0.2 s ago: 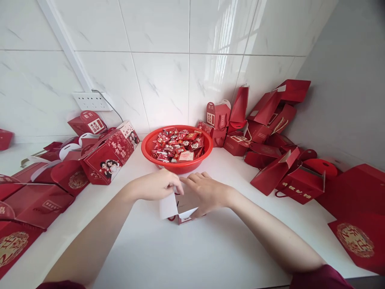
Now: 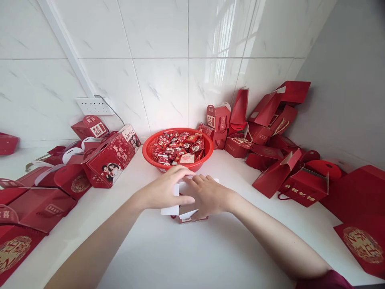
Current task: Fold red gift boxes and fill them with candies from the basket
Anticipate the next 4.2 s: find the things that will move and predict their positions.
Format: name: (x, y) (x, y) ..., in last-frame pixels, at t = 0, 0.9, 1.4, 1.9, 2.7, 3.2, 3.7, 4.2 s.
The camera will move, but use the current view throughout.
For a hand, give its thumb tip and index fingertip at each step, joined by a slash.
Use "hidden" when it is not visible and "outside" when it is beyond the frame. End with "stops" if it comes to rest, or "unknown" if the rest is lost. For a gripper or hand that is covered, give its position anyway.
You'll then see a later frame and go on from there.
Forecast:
small red gift box with cord handle: (188, 206) (187, 192) (190, 190) (192, 190) (192, 190) (192, 190) (192, 189) (190, 187)
cream and red wrapped candy: hidden hidden hidden hidden (173, 157) (184, 151) (188, 191) (188, 191)
left hand: (192, 199)/(196, 178) (188, 205)/(183, 169) (191, 204)/(187, 174) (191, 206)/(187, 175) (191, 206)/(187, 175) (191, 205)/(188, 175) (192, 204)/(189, 172) (191, 200)/(186, 173)
right hand: (194, 219)/(183, 182) (196, 175)/(189, 183) (185, 152)/(184, 158) (170, 171)/(167, 166) (175, 160)/(169, 144) (187, 148)/(189, 139) (187, 159)/(186, 161) (189, 161)/(182, 157)

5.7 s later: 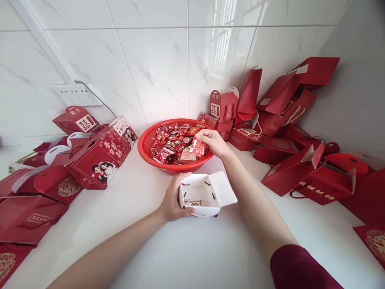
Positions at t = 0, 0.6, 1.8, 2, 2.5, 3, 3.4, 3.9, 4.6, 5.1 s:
small red gift box with cord handle: (200, 197) (197, 194) (202, 197) (202, 197) (202, 197) (202, 197) (202, 197) (202, 197) (205, 210) (196, 194)
red and white patterned candy packet: (198, 147) (189, 199) stops
left hand: (194, 211)/(189, 173) (191, 200)/(189, 170) (196, 215)/(195, 178) (196, 215)/(195, 178) (197, 215)/(195, 178) (196, 216)/(195, 177) (196, 218)/(195, 178) (197, 218)/(195, 178) (198, 241)/(197, 190) (198, 219)/(179, 179)
right hand: (196, 136)/(197, 140) (191, 152)/(191, 158) (220, 119)/(216, 126) (218, 118)/(213, 128) (213, 121)/(208, 131) (194, 146)/(206, 155) (183, 141)/(188, 154) (196, 156)/(194, 158) (197, 148)/(194, 149) (197, 155)/(190, 148)

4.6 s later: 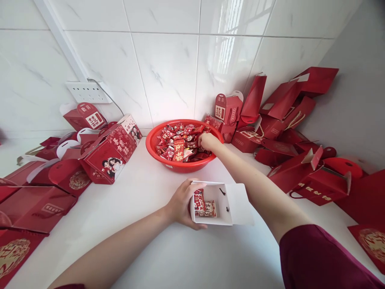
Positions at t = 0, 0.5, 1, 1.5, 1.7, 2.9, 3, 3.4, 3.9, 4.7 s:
small red gift box with cord handle: (212, 204) (204, 188) (205, 190) (208, 191) (208, 192) (203, 200) (201, 201) (201, 202) (204, 204) (169, 207)
small shiny red wrapped candy: hidden hidden (198, 144) (207, 144) (210, 193) hidden hidden hidden hidden hidden
left hand: (204, 232)/(205, 185) (205, 212)/(188, 174) (206, 213)/(194, 174) (204, 207)/(200, 173) (204, 206)/(200, 172) (188, 193)/(184, 176) (190, 192)/(186, 174) (192, 192)/(190, 173) (203, 201)/(203, 180) (181, 217)/(188, 190)
right hand: (201, 147)/(198, 148) (201, 154)/(194, 147) (196, 148)/(197, 150) (211, 149)/(212, 154) (237, 162)/(227, 165) (221, 220)/(207, 193) (222, 213)/(208, 191) (215, 199)/(209, 177) (214, 199)/(212, 175) (206, 229)/(200, 198)

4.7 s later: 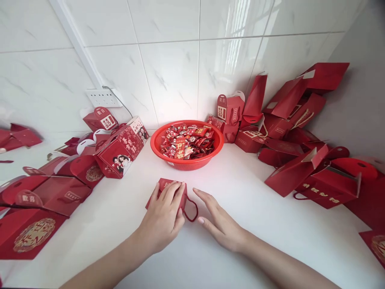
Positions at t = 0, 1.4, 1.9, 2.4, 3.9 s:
small red gift box with cord handle: (168, 197) (97, 110) (116, 115) hidden (110, 118)
left hand: (179, 207)/(186, 184) (99, 115)/(82, 97) (122, 114)/(116, 107) unknown
right hand: (200, 219)/(196, 191) (207, 199)/(203, 182) (210, 192)/(206, 176) (210, 193)/(204, 180) unknown

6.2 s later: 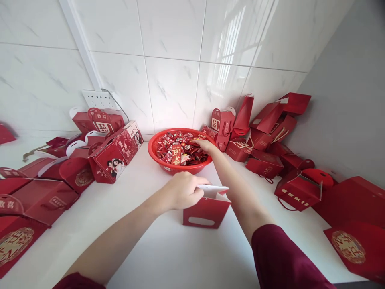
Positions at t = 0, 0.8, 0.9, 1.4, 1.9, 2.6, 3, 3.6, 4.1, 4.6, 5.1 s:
tall red gift box with oval window: (206, 207) (199, 188) (199, 188) (199, 188) (199, 188) (197, 185) stops
large red and gold snack packet: (196, 144) (200, 148) (200, 149) (205, 155) (202, 156) (197, 161) (203, 166) (203, 171) hidden hidden hidden
left hand: (196, 189)/(214, 191) (200, 163)/(198, 161) (201, 164)/(200, 164) (202, 167)/(204, 169) (200, 173)/(201, 169) (193, 173)/(192, 173) (195, 174)/(200, 164) (190, 174)/(199, 165) (190, 173)/(199, 166) (192, 173)/(201, 167) (192, 172)/(198, 171)
right hand: (194, 140)/(194, 144) (209, 158)/(206, 157) (209, 160)/(206, 158) (208, 158)/(202, 148) (206, 153)/(211, 166) (200, 159)/(197, 153) (211, 164)/(205, 165) (211, 168)/(199, 168) (197, 184)/(202, 189) (198, 184)/(204, 188) (200, 178)/(198, 182)

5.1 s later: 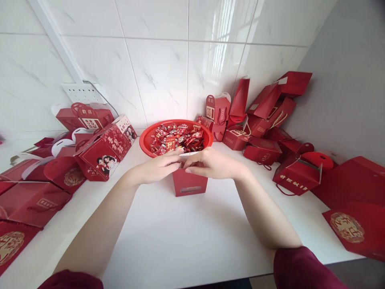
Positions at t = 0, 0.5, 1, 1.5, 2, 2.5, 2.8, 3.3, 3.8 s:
tall red gift box with oval window: (190, 177) (190, 177) (191, 176) (191, 176) (191, 175) (191, 175) (192, 175) (191, 175) (198, 182)
pinkish red wrapped candy: hidden hidden hidden hidden (183, 145) (183, 143) (183, 139) (191, 128) (239, 125)
left hand: (183, 164)/(190, 163) (182, 163)/(190, 164) (182, 163)/(191, 163) (182, 163)/(192, 161) (182, 162)/(193, 160) (182, 163)/(193, 161) (182, 163)/(192, 161) (183, 163)/(192, 160) (189, 195)/(202, 179)
right hand: (190, 170)/(189, 175) (188, 157)/(192, 159) (189, 160)/(187, 160) (187, 159)/(183, 162) (182, 139)/(182, 139) (184, 138)/(183, 137) (184, 135)/(186, 136) (188, 129)/(192, 122) (247, 124)/(243, 117)

